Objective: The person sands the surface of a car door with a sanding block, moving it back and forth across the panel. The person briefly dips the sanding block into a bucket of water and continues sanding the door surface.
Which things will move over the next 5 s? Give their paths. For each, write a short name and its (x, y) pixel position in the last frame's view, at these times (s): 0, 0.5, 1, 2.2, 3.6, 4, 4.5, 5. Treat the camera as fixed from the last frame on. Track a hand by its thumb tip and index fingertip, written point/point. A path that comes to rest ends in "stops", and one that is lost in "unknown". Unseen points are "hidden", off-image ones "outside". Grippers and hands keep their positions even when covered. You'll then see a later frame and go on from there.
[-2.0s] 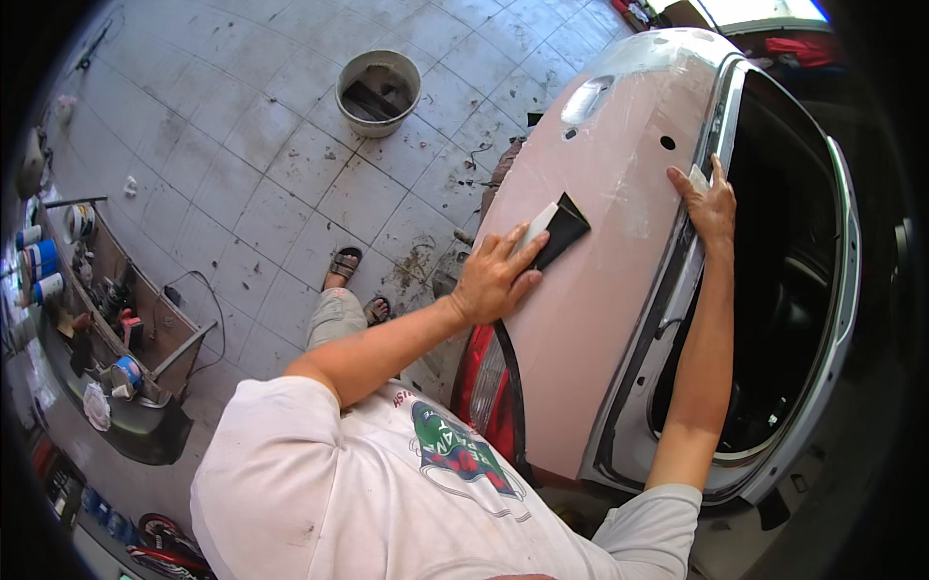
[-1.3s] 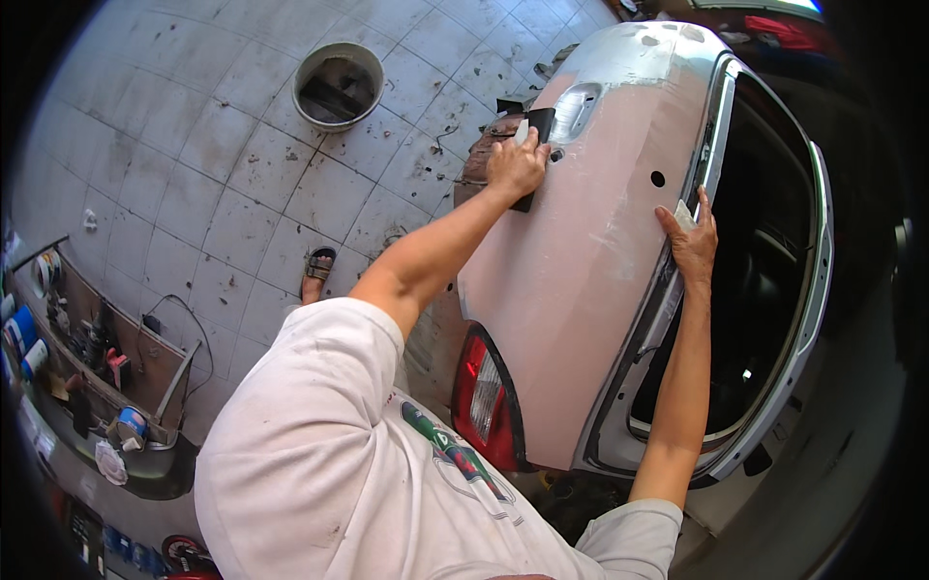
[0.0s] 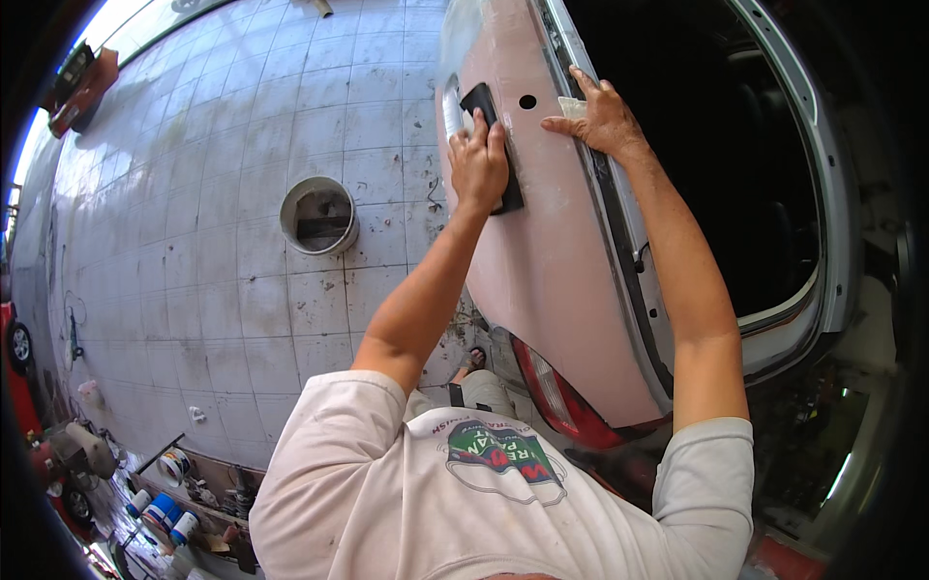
sanding block wrapped in black sandpaper: (489, 148) (497, 171) (496, 200) (532, 313) (466, 224) (470, 258) (478, 259) (472, 235)
left hand: (495, 128)/(476, 118) (505, 151)/(478, 135) (502, 181)/(482, 163) (544, 320)/(522, 285) (478, 210)/(460, 200) (477, 241)/(462, 225) (492, 246)/(473, 227) (479, 220)/(466, 208)
right hand: (540, 131)/(575, 68) (531, 116)/(567, 56) (530, 114)/(560, 58) (546, 116)/(578, 60) (540, 112)/(571, 56) (542, 111)/(574, 55) (545, 112)/(577, 56) (537, 116)/(567, 57)

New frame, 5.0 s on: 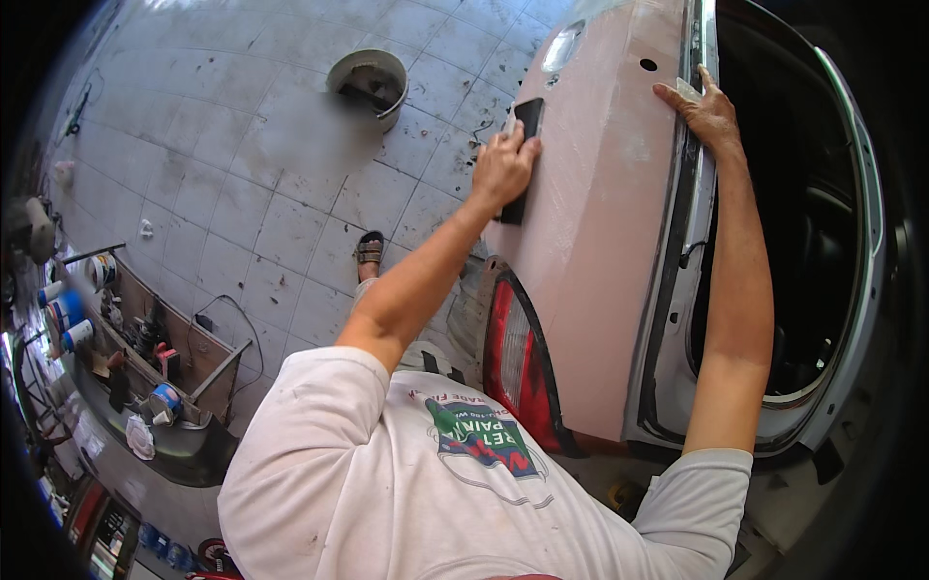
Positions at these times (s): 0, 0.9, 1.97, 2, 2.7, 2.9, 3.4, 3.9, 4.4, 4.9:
sanding block wrapped in black sandpaper: (518, 161) (533, 103) (556, 173) (552, 172) (537, 86) (588, 159) (557, 192) (576, 135) (579, 137) (594, 105)
left hand: (534, 149)/(527, 133) (550, 84)/(536, 69) (570, 143)/(559, 115) (569, 165)/(559, 132) (548, 68)/(535, 60) (609, 165)/(598, 126) (575, 191)/(563, 151) (590, 126)/(579, 94) (594, 136)/(589, 103) (613, 92)/(605, 69)
right hand: (650, 87)/(698, 67) (651, 96)/(702, 76) (657, 117)/(710, 94) (658, 120)/(711, 98) (655, 100)/(704, 71) (663, 118)/(715, 94) (652, 112)/(706, 89) (644, 107)/(700, 89) (647, 128)/(704, 104) (647, 123)/(704, 99)

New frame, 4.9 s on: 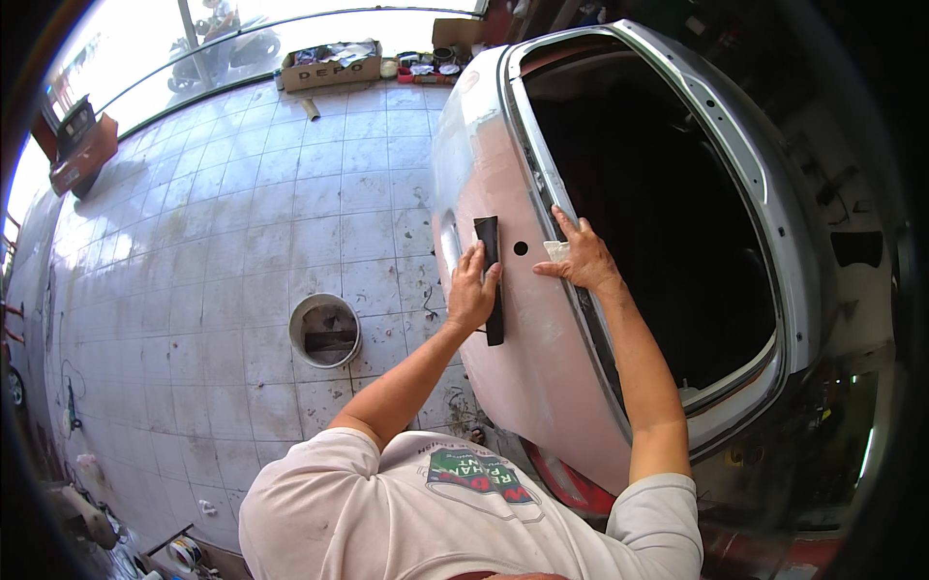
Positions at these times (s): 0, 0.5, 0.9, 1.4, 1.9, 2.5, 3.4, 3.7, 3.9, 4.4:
sanding block wrapped in black sandpaper: (489, 280) (483, 268) (482, 250) (483, 245) (473, 243) (441, 210) (448, 281) (503, 359) (458, 317) (483, 350)
left hand: (495, 261)/(477, 240) (490, 250)/(473, 231) (488, 233)/(471, 214) (490, 230)/(472, 212) (480, 230)/(463, 208) (443, 186)/(431, 187) (452, 263)/(435, 257) (506, 346)/(485, 324) (463, 305)/(444, 293) (492, 341)/(474, 331)

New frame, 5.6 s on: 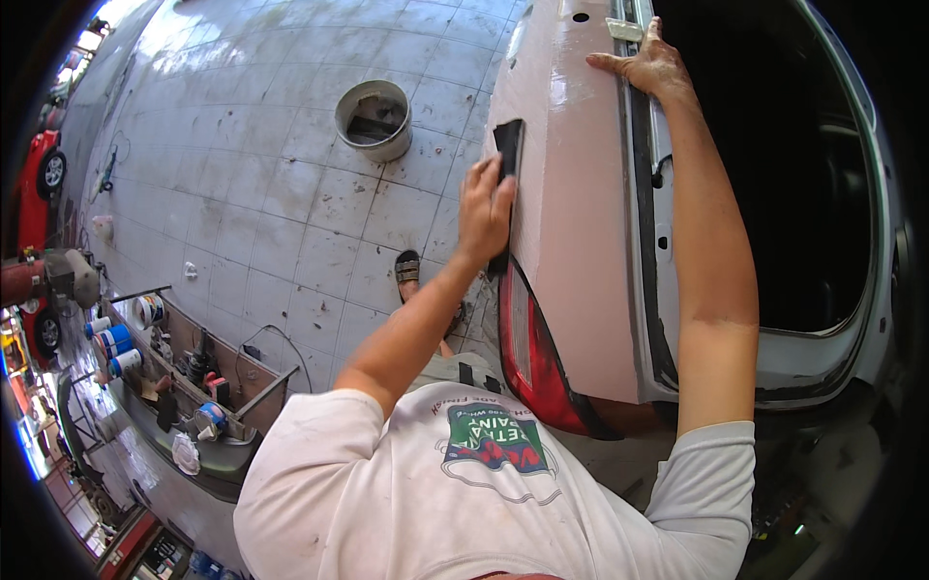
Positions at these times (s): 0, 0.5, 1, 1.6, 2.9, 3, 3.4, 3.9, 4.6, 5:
sanding block wrapped in black sandpaper: (504, 194) (502, 181) (517, 198) (512, 203) (521, 131) (515, 148) (516, 138) (516, 141) (482, 170) (488, 196)
left hand: (511, 179)/(498, 156) (514, 181)/(500, 153) (543, 189)/(509, 160) (532, 204)/(511, 170) (537, 112)/(516, 99) (533, 133)/(513, 113) (530, 119)/(511, 106) (539, 130)/(514, 110) (495, 155)/(479, 140) (496, 169)/(486, 157)
right hand: (588, 58)/(651, 22) (600, 64)/(671, 23) (600, 64)/(668, 23) (612, 73)/(682, 32) (611, 81)/(679, 38) (610, 78)/(677, 36) (613, 85)/(679, 38) (615, 82)/(678, 30) (586, 58)/(653, 14) (598, 67)/(662, 45)

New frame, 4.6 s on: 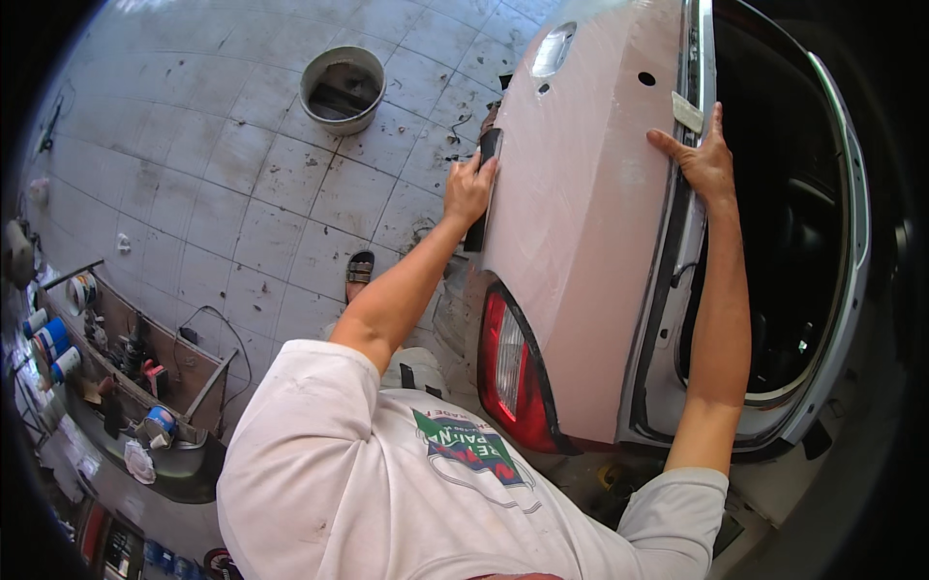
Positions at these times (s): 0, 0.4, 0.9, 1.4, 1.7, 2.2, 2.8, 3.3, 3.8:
sanding block wrapped in black sandpaper: (482, 188) (489, 223) (474, 213) (497, 238) (506, 292) (509, 261) (501, 200) (501, 257) (498, 260)
left hand: (501, 177)/(485, 155) (507, 201)/(494, 180) (491, 182)/(483, 184) (520, 211)/(496, 188) (530, 273)/(506, 233) (530, 244)/(507, 208) (524, 174)/(496, 156) (523, 235)/(497, 204) (520, 239)/(494, 209)
right hand: (645, 132)/(714, 107) (649, 141)/(706, 132) (633, 152)/(658, 150) (636, 150)/(661, 147) (638, 158)/(663, 159) (649, 173)/(666, 190) (646, 163)/(664, 181) (649, 171)/(666, 191) (652, 171)/(667, 190)

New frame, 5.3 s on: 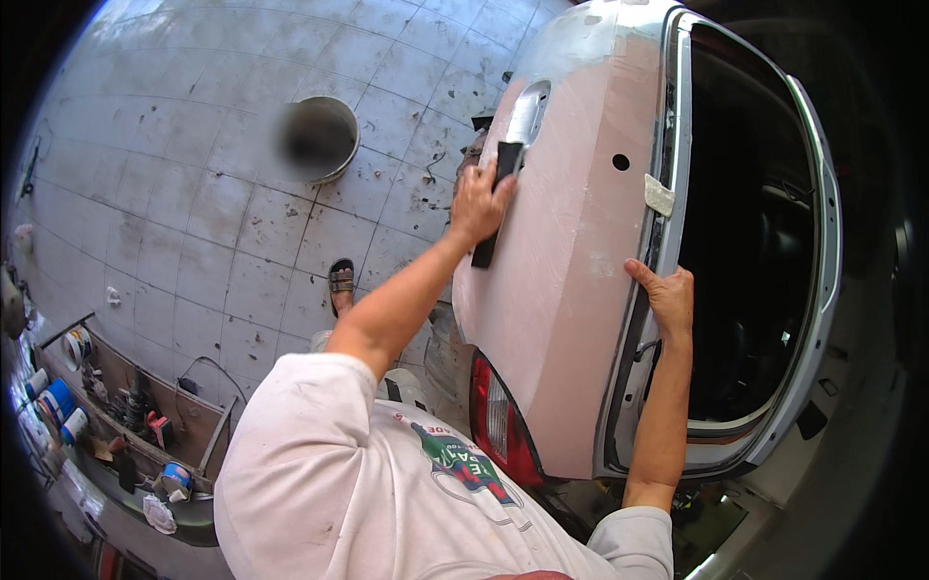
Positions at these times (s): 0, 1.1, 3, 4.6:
sanding block wrapped in black sandpaper: (495, 203) (527, 196) (549, 124) (356, 142)
left hand: (512, 182)/(493, 162) (549, 178)/(524, 151) (571, 94)/(552, 78) (355, 111)/(377, 123)
right hand: (628, 260)/(639, 265) (613, 260)/(637, 249) (659, 104)/(649, 136) (673, 119)/(673, 149)

